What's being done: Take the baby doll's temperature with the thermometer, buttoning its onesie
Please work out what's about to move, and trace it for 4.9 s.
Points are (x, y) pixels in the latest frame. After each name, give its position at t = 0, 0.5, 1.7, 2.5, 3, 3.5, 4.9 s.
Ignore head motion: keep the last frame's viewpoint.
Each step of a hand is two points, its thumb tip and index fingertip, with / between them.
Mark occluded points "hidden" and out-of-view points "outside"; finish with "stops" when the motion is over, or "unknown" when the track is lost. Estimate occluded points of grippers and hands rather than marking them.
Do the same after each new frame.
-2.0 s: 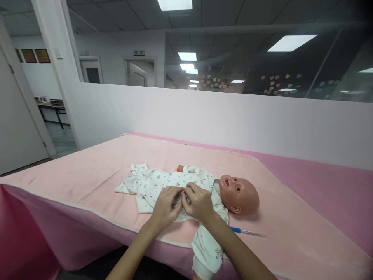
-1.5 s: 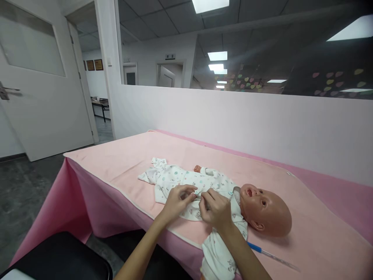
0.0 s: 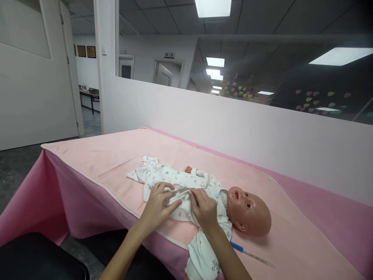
left hand: (180, 199)/(178, 201) (188, 192)/(190, 183) (188, 191)/(187, 178) (184, 189)/(185, 179) (184, 193)/(186, 188) (184, 192)/(186, 187) (183, 191)/(185, 191)

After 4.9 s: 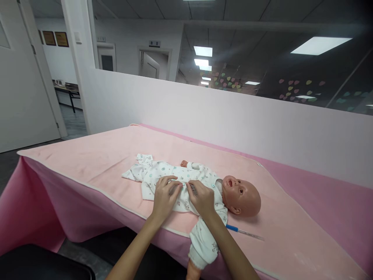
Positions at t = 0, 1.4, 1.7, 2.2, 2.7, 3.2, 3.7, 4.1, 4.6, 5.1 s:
left hand: (181, 186)/(183, 186) (174, 187)/(176, 184) (165, 186)/(168, 178) (176, 187)/(176, 180) (175, 187)/(176, 181) (181, 189)/(177, 182) (177, 189)/(177, 181) (181, 189)/(178, 180) (177, 190)/(180, 182) (173, 193)/(179, 182)
right hand: (189, 184)/(188, 185) (193, 183)/(191, 183) (195, 182)/(193, 183) (195, 181)/(193, 182) (195, 182)/(193, 182) (195, 182)/(193, 183) (195, 182)/(192, 182) (195, 181)/(193, 182) (195, 182)/(193, 183) (201, 190)/(199, 187)

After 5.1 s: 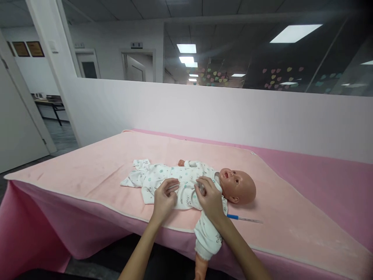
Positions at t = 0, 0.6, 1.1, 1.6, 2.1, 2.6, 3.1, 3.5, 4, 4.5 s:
thermometer with blue cap: (244, 219) (244, 219) (247, 214) (250, 186) (258, 189) (252, 183) (261, 187) (252, 193) (238, 195) (250, 217)
left hand: (173, 195)/(177, 182) (171, 178)/(173, 179) stops
right hand: (200, 187)/(197, 184) (262, 225)/(259, 226) (258, 204)/(259, 208) (257, 172)/(277, 192) (258, 165)/(279, 191) (267, 167)/(285, 195) (273, 173)/(290, 204) (271, 172)/(288, 202) (255, 172)/(273, 197) (261, 198)/(273, 219)

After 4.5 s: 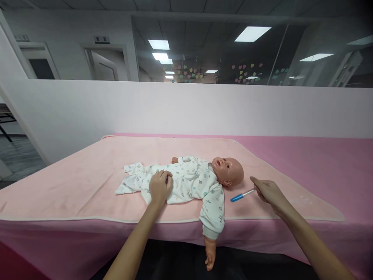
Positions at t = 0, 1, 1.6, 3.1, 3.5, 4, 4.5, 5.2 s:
left hand: (169, 177)/(171, 178) (168, 177)/(171, 178) (168, 177)/(171, 178) (206, 170)/(206, 170) (204, 171)/(205, 172) (205, 170)/(206, 170) stops
right hand: (249, 176)/(260, 191) (247, 181)/(253, 187) (202, 170)/(200, 167) (211, 171)/(212, 163) (209, 171)/(212, 164) (209, 170)/(211, 167) (209, 171)/(209, 167) (209, 170)/(205, 167)

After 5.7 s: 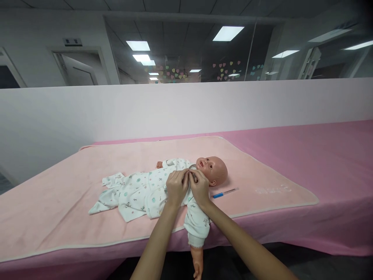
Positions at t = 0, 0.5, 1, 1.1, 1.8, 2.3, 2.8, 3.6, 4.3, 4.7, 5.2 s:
left hand: (188, 174)/(189, 171) (179, 175)/(182, 172) (176, 182)/(178, 181) (176, 182)/(178, 182) (178, 181)/(180, 180) (177, 182)/(178, 180) (178, 182)/(180, 180) (178, 182)/(179, 183) (178, 182)/(178, 183) (160, 186)/(164, 190) (161, 187)/(165, 188)
right hand: (192, 174)/(188, 172) (196, 173)/(191, 170) (196, 176)/(188, 171) (196, 175)/(188, 171) (183, 182)/(177, 177) (181, 181)/(178, 179) (182, 179)/(179, 180) (184, 180)/(180, 180) (184, 180)/(182, 181) stops

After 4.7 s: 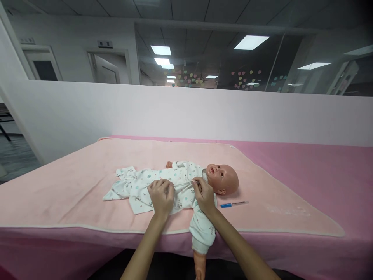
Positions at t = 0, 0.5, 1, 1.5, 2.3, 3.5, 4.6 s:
left hand: (170, 185)/(174, 189) (172, 185)/(175, 187) (175, 188)/(177, 187) (174, 186)/(176, 187) (174, 184)/(176, 185) (174, 185)/(175, 183) (170, 187)/(173, 182)

